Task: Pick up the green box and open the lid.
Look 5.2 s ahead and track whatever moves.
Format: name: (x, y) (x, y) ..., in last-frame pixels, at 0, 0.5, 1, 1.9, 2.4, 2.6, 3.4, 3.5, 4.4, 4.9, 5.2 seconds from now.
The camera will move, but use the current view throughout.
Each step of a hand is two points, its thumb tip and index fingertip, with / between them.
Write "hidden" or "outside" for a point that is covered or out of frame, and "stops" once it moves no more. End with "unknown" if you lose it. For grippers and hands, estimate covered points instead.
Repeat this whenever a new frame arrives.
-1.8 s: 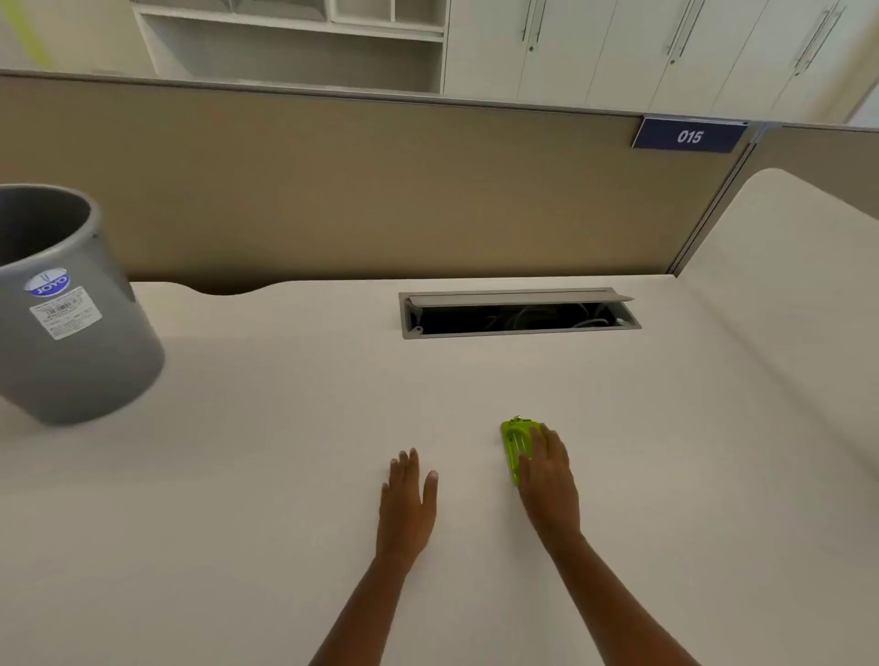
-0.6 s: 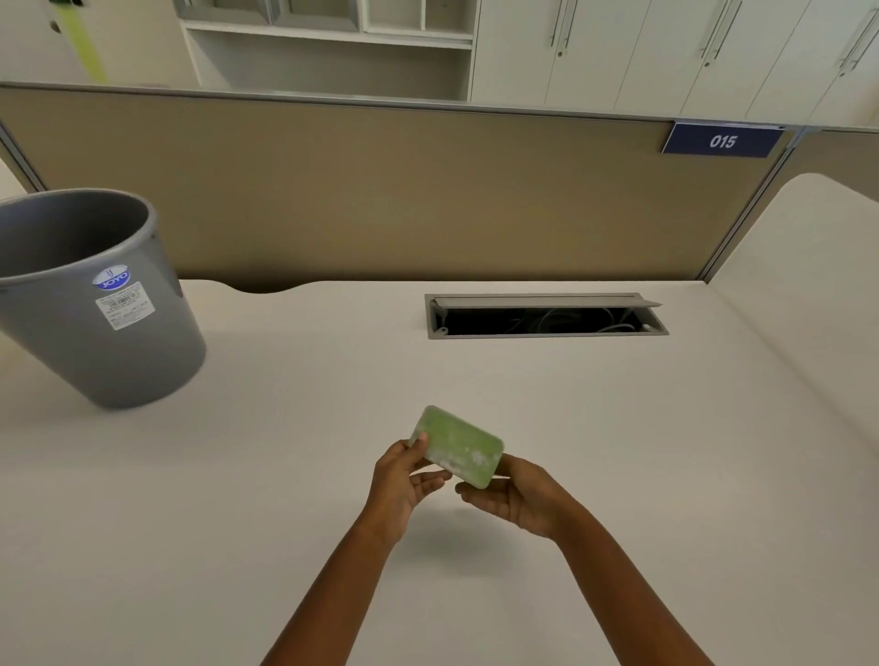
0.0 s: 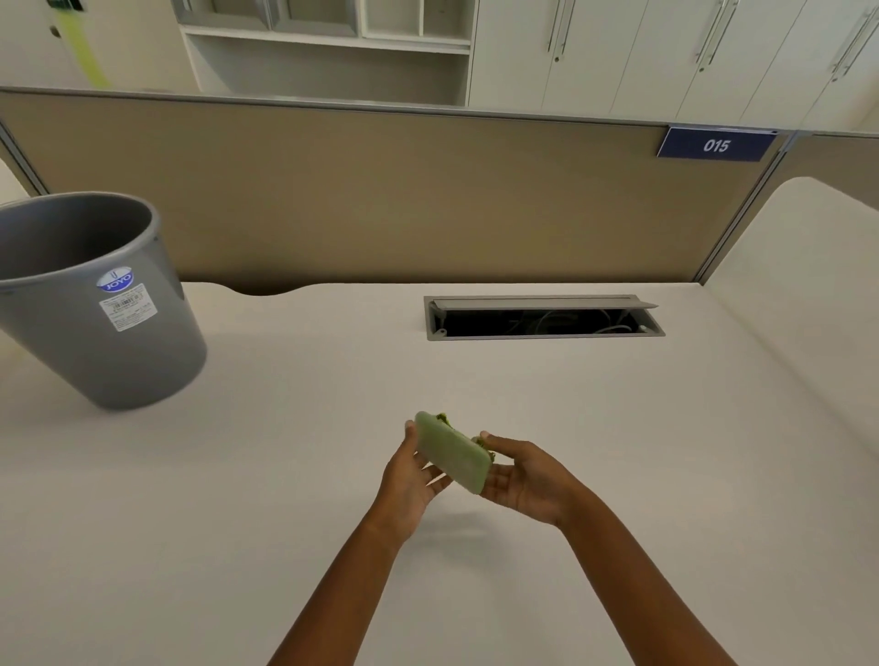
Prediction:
green hole punch box: (456, 450) (445, 461) (451, 465) (444, 460) (441, 469) (442, 469) (413, 445) (414, 444) (412, 428) (421, 440) (424, 442)
left hand: (413, 421)/(445, 422) (398, 414)/(448, 418) (417, 424)/(461, 429) (414, 410)/(461, 427) (413, 417)/(455, 434) (414, 421)/(451, 439) (371, 410)/(418, 398) (372, 409)/(419, 394) (361, 408)/(411, 393) (378, 410)/(432, 403) (380, 410)/(433, 404)
right hand: (475, 439)/(469, 444) (444, 437)/(446, 425) (435, 428)/(447, 442) (453, 412)/(444, 437) (456, 427)/(444, 435) (455, 431)/(441, 434) (445, 459)/(431, 464) (446, 461)/(433, 464) (415, 478)/(413, 455) (416, 504)/(425, 467) (414, 505)/(427, 465)

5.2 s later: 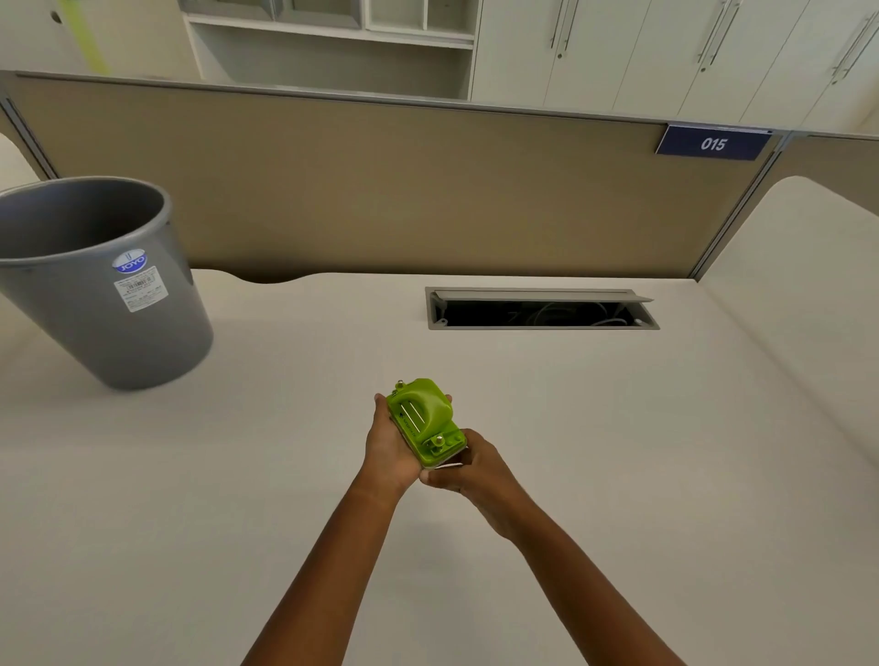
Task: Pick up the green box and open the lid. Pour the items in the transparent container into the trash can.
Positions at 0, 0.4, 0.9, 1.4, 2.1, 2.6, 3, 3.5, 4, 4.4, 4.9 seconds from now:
green hole punch box: (426, 422) (434, 427) (443, 431) (466, 400) (494, 388) (520, 441) (523, 457) stops
transparent plastic tray: hidden hidden hidden (447, 433) (443, 431) (430, 432) (431, 429) (434, 425) (417, 412) (379, 396) (285, 324)
left hand: (384, 391)/(435, 386) (393, 396)/(440, 392) (406, 399)/(455, 392) (407, 391)/(455, 394) (402, 392)/(451, 392) (392, 393)/(445, 397) (392, 390)/(444, 395) (395, 388)/(440, 386) (377, 379)/(423, 376) (341, 359)/(394, 352) (173, 317)/(172, 325)
right hand: (416, 478)/(428, 443) (443, 395)/(453, 387) (448, 408)/(446, 406) (482, 397)/(468, 394) (509, 388)/(501, 387) (533, 432)/(529, 427) (536, 447)/(536, 442) (531, 450)/(545, 442) (449, 401)/(429, 412) (397, 396)/(384, 397) (304, 330)/(298, 327)

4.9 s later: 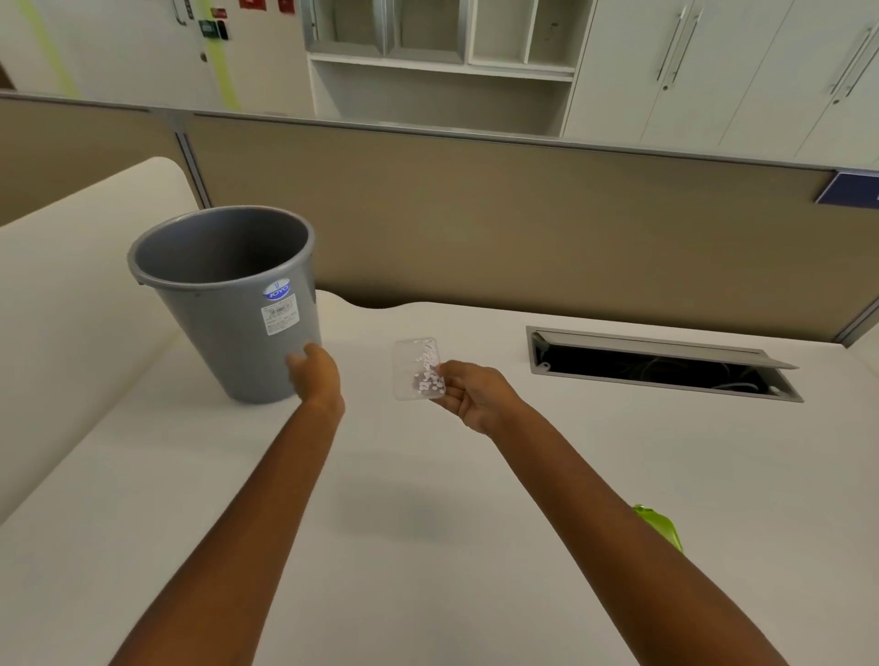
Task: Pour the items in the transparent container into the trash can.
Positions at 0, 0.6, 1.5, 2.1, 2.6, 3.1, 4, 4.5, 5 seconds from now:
transparent plastic tray: (418, 368) (311, 264) (237, 232) (235, 271) (239, 265) (248, 216) (283, 209) (392, 315) (479, 446)
left hand: (309, 346)/(303, 352) (214, 287)/(174, 304) (181, 269)/(139, 267) (179, 275)/(137, 266) (180, 276)/(138, 266) (182, 274)/(141, 266) (181, 275)/(142, 265) (267, 304)/(247, 280) (462, 435)/(485, 431)
right hand: (434, 376)/(432, 374) (321, 271)/(318, 270) (251, 231)/(245, 239) (248, 251)/(242, 250) (254, 234)/(241, 236) (275, 222)/(275, 218) (300, 223)/(302, 217) (399, 327)/(399, 321) (496, 452)/(493, 442)

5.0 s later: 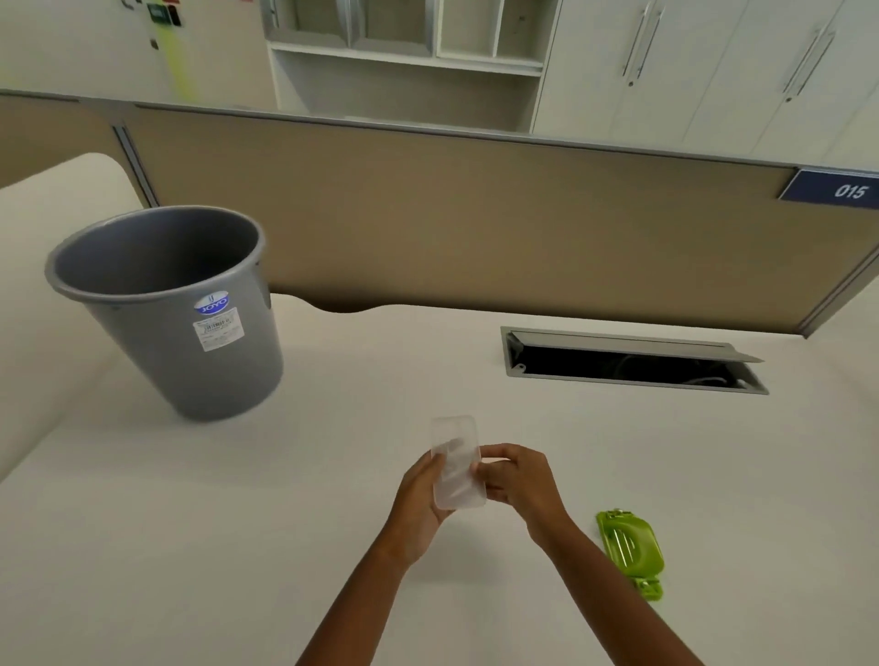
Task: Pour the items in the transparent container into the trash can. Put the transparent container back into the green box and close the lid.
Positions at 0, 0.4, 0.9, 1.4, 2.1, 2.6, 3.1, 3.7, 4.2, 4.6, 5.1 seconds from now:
green hole punch box: (630, 552) (630, 552) (635, 558) (614, 534) (568, 541) (568, 539) (564, 547) (570, 553) (538, 517) (545, 519) (535, 513)
transparent plastic tray: (457, 461) (501, 513) (519, 523) (528, 532) hidden hidden hidden hidden hidden hidden hidden
left hand: (439, 451)/(463, 444) (494, 507)/(514, 492) (488, 495)/(521, 485) (511, 506)/(538, 504) (525, 510)/(569, 516) (523, 508)/(570, 518) (534, 513)/(583, 529) (542, 519)/(580, 529) (502, 488)/(535, 492) (511, 493)/(544, 490) (518, 503)/(533, 489)
right hand: (475, 468)/(471, 457) (559, 517)/(554, 507) (649, 546)/(653, 537) (621, 524)/(620, 524) (574, 526)/(574, 526) (578, 526)/(575, 524) (592, 495)/(580, 500) (581, 507)/(571, 508) (567, 543)/(566, 551) (575, 548)/(578, 556) (553, 557)/(547, 546)

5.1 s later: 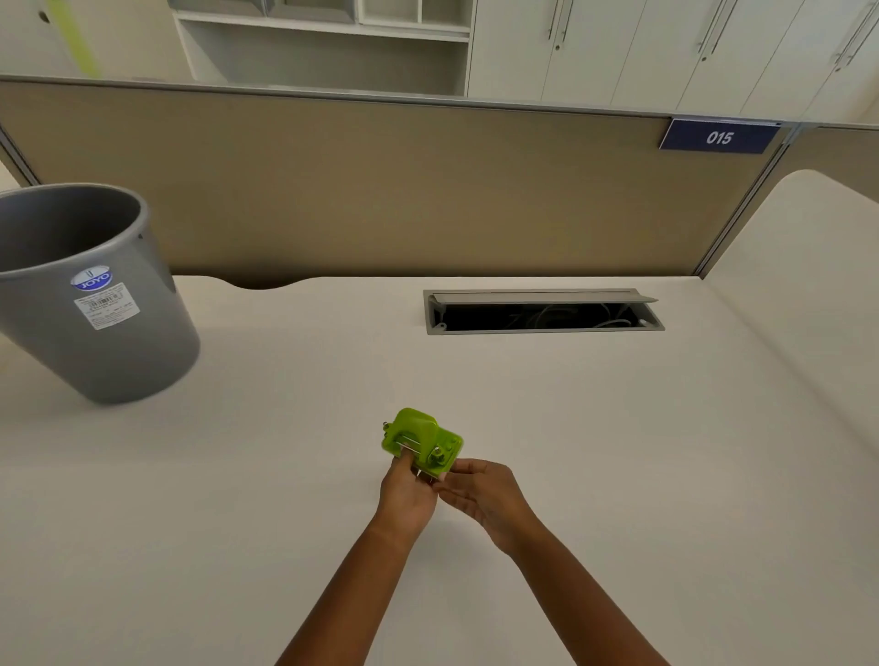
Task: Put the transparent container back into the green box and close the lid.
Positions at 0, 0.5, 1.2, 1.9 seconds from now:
green hole punch box: (422, 442) (420, 441) (437, 471) (545, 463)
left hand: (415, 439)/(431, 426) (413, 445)/(422, 424) (427, 465)/(443, 464) (411, 480)/(398, 448)
right hand: (439, 478)/(432, 468) (441, 479)/(438, 474) (449, 463)/(446, 457) (556, 456)/(555, 452)

